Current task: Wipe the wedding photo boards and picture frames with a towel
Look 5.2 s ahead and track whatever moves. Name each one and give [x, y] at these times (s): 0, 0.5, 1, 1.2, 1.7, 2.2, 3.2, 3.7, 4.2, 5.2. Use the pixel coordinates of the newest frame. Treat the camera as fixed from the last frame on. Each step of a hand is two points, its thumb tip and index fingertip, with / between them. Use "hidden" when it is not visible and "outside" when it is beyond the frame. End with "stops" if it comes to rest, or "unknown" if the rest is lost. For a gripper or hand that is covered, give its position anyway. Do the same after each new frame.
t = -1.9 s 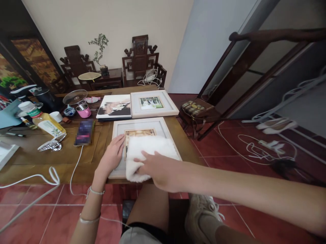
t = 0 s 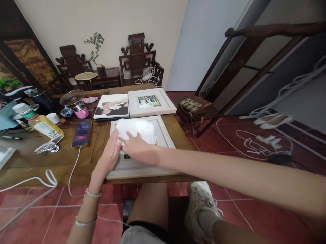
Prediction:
white fluffy towel: [135, 134] [157, 155] [174, 112] [168, 109] [173, 147] [173, 116] [173, 161] [161, 124] [167, 159] [167, 174]
left hand: [119, 142]/[118, 130] [123, 145]/[123, 135] stops
right hand: [131, 152]/[123, 151] [165, 181]/[150, 179] [177, 114]/[161, 113] [170, 123]/[154, 123] [178, 163]/[168, 166] [174, 126]/[159, 123] [178, 177]/[159, 174] [161, 138]/[147, 130] [174, 178]/[148, 168] [183, 216]/[147, 191]

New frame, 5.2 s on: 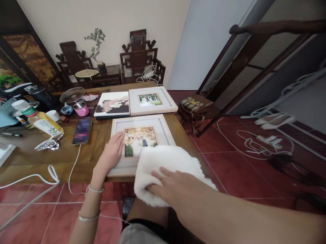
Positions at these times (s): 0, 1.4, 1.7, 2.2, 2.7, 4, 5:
white fluffy towel: [168, 173] [158, 122] [157, 137] [149, 140] [146, 147] [174, 141] [133, 121]
right hand: [184, 215]/[148, 190] [162, 136]/[144, 132] [159, 157]/[141, 151] [152, 157]/[133, 151] [149, 168]/[131, 162] [177, 156]/[171, 163] [139, 132]/[124, 130]

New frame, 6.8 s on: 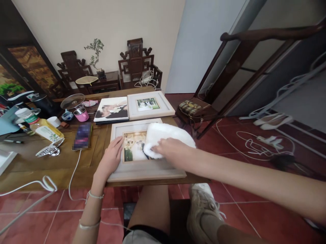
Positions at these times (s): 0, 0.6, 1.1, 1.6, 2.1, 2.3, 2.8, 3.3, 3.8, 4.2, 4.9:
white fluffy towel: [168, 140] [162, 125] [172, 168] [162, 127] [165, 161] [160, 124] [168, 149] [161, 137] [165, 171] [158, 130] [157, 171]
right hand: [167, 153]/[157, 154] [166, 135]/[149, 132] [182, 195]/[159, 187] [166, 140]/[149, 135] [176, 182]/[148, 174] [162, 139]/[146, 136] [168, 169]/[152, 161] [164, 150]/[146, 145] [186, 215]/[145, 185] [170, 142]/[146, 138] [159, 193]/[137, 185]

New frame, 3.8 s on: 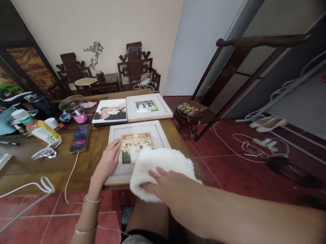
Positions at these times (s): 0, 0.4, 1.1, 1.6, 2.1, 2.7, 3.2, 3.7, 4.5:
white fluffy towel: [162, 174] [156, 132] [154, 173] [156, 127] [152, 171] [158, 136] [151, 160] [157, 140] [159, 121]
right hand: [183, 218]/[142, 188] [167, 144]/[143, 140] [156, 196]/[134, 188] [160, 140]/[143, 135] [148, 192]/[130, 185] [162, 153]/[144, 146] [160, 180]/[133, 171] [160, 157]/[142, 151] [164, 131]/[146, 128]

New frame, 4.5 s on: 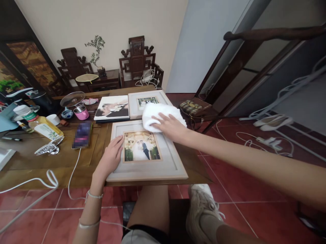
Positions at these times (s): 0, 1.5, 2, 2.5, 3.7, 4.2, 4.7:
white fluffy towel: [162, 118] [152, 170] [155, 120] [152, 183] [150, 143] [136, 142] [158, 132]
left hand: [122, 147]/[126, 138] [122, 147]/[126, 138] [122, 147]/[126, 138] [122, 147]/[126, 138] [122, 147]/[125, 138] [117, 142]/[118, 131] [124, 148]/[127, 139]
right hand: [168, 128]/[149, 125] [162, 187]/[140, 191] [159, 134]/[142, 131] [166, 215]/[143, 205] [152, 161]/[136, 156] [137, 163]/[124, 163] [159, 138]/[145, 138]

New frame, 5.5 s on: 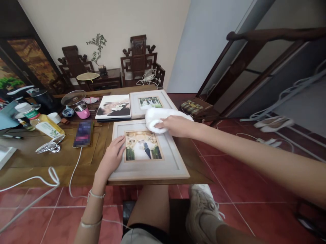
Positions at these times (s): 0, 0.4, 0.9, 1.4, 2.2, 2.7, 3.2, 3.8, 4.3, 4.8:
white fluffy towel: [166, 121] [178, 160] [163, 122] [172, 166] [157, 163] [147, 123] [146, 169] [140, 155] [175, 134] [174, 147]
left hand: [126, 146]/[128, 138] [125, 145]/[129, 138] [125, 146]/[128, 138] [121, 145]/[127, 138] [117, 149]/[126, 138] [120, 146]/[128, 138] [120, 145]/[127, 138] [117, 144]/[123, 136] [117, 151]/[128, 140] [125, 145]/[127, 136]
right hand: [170, 128]/[154, 129] [189, 173]/[164, 175] [168, 133]/[151, 129] [174, 193]/[152, 184] [160, 194]/[137, 181] [151, 137]/[135, 134] [151, 190]/[130, 187] [136, 181]/[120, 171] [180, 141]/[161, 141] [168, 167]/[155, 160]

